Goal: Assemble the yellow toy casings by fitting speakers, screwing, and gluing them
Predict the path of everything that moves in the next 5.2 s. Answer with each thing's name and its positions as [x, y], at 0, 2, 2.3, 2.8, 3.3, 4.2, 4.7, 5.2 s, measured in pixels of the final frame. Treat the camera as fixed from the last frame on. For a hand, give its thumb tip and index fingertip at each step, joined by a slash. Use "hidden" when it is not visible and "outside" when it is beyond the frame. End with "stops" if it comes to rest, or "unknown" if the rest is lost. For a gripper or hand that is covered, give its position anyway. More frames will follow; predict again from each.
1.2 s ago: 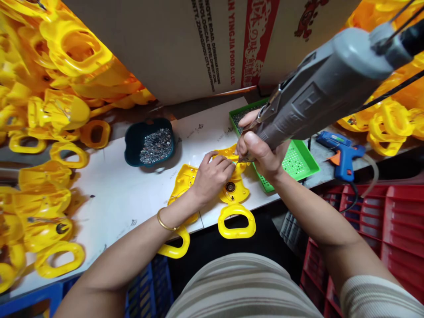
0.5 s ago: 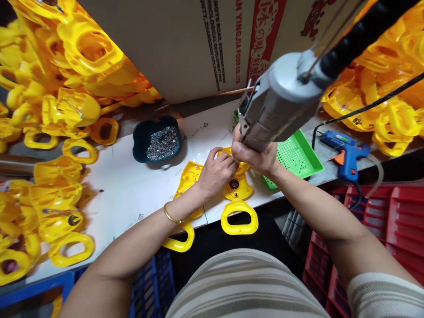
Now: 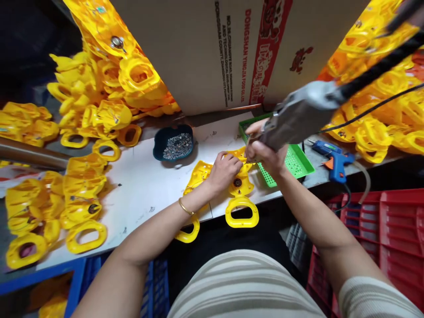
grey electric screwdriver: hidden [299, 197] [307, 202] [327, 193] [324, 216] [312, 204] [306, 204] [306, 201]
left hand: [241, 165]/[240, 167] [180, 145]/[183, 143] [181, 147]/[181, 145] [203, 166]/[201, 166] [246, 211]/[244, 208] [245, 211]/[245, 209] [246, 211]/[246, 209] [247, 213]/[243, 198]

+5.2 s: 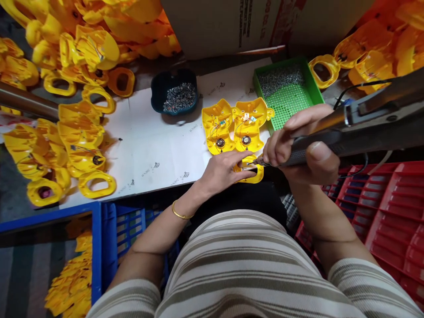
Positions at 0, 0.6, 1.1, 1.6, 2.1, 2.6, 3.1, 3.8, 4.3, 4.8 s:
grey electric screwdriver: [364, 126] [367, 81] [358, 80] [349, 80] [325, 130] [329, 135] [346, 135] [379, 122] [358, 114] [347, 121]
left hand: [254, 171]/[250, 158] [258, 182]/[262, 160] [260, 180]/[262, 160] [270, 186]/[266, 159] [185, 106]/[186, 96] [190, 106]/[192, 100] [182, 92]/[184, 92] [245, 163]/[246, 156] [246, 165]/[248, 160] [248, 166]/[247, 176]
right hand: [314, 146]/[295, 127] [284, 112]/[283, 102] unknown

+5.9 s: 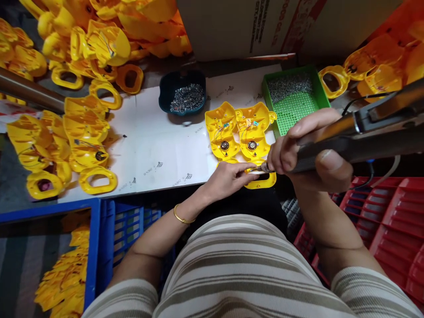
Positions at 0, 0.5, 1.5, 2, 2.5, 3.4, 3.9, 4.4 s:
grey electric screwdriver: [364, 134] [366, 102] hidden hidden [337, 139] [330, 128] [337, 110] [322, 119]
left hand: [256, 175]/[256, 171] [263, 191]/[264, 169] [260, 189]/[265, 168] [264, 189]/[267, 167] [190, 104]/[191, 99] [188, 99]/[188, 98] [239, 161]/[236, 159] [241, 162]/[239, 163]
right hand: [326, 159]/[302, 134] [295, 125]/[293, 109] unknown

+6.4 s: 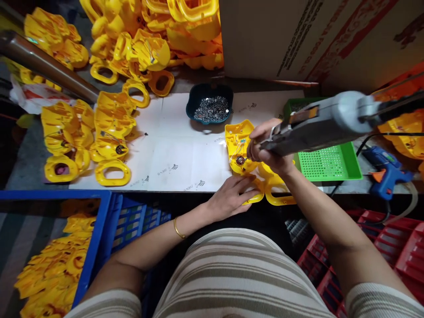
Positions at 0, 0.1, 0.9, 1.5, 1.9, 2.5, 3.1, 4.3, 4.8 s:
grey electric screwdriver: hidden [358, 109] [366, 144] [376, 148] [377, 151] [344, 145] [325, 126] hidden hidden
left hand: [251, 202]/[259, 190] [253, 209]/[258, 194] [219, 114]/[218, 114] [226, 123]/[226, 124] [251, 175]/[248, 174] [252, 177]/[249, 178] [244, 174]/[225, 141] [245, 174]/[237, 153] [240, 167]/[230, 138]

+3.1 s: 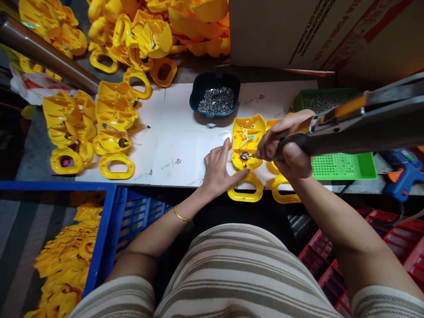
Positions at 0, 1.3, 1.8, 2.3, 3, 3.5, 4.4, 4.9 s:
grey electric screwdriver: [358, 124] hidden hidden outside outside stops
yellow toy casing half with speaker: [245, 156] [244, 159] [244, 153] [245, 149] [234, 140] [239, 139] stops
yellow toy casing half with speaker: [277, 166] [277, 166] [277, 166] [287, 154] [256, 167] [263, 171] [276, 175] [280, 173]
blue hot glue gun: [405, 171] [405, 171] [405, 171] [405, 171] [416, 174] outside [344, 212] [356, 215]
left hand: [249, 172]/[230, 137] [250, 171]/[242, 150] [244, 164]/[235, 134] [266, 199]/[271, 187] [203, 162]/[223, 173] [218, 174]/[241, 168] [267, 180]/[284, 155] [269, 181]/[282, 150]

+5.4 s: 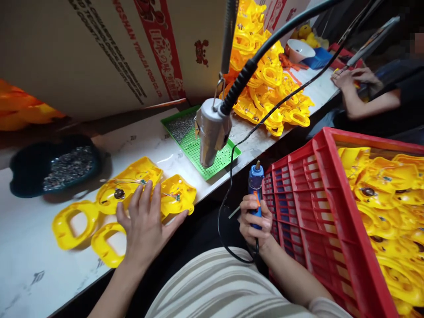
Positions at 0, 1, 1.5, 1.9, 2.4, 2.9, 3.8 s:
yellow toy casing half with speaker: [162, 205] [137, 215] [137, 216] [138, 216] stops
blue hot glue gun: [255, 184] [230, 188] [227, 188] stops
left hand: [183, 208]/[161, 181] [197, 207]/[173, 177] stops
right hand: [261, 201]/[252, 201] [224, 207]/[223, 207] [222, 206]/[225, 216] [224, 205]/[230, 221] [221, 205]/[229, 217] [222, 207]/[230, 212] [222, 207]/[227, 208]

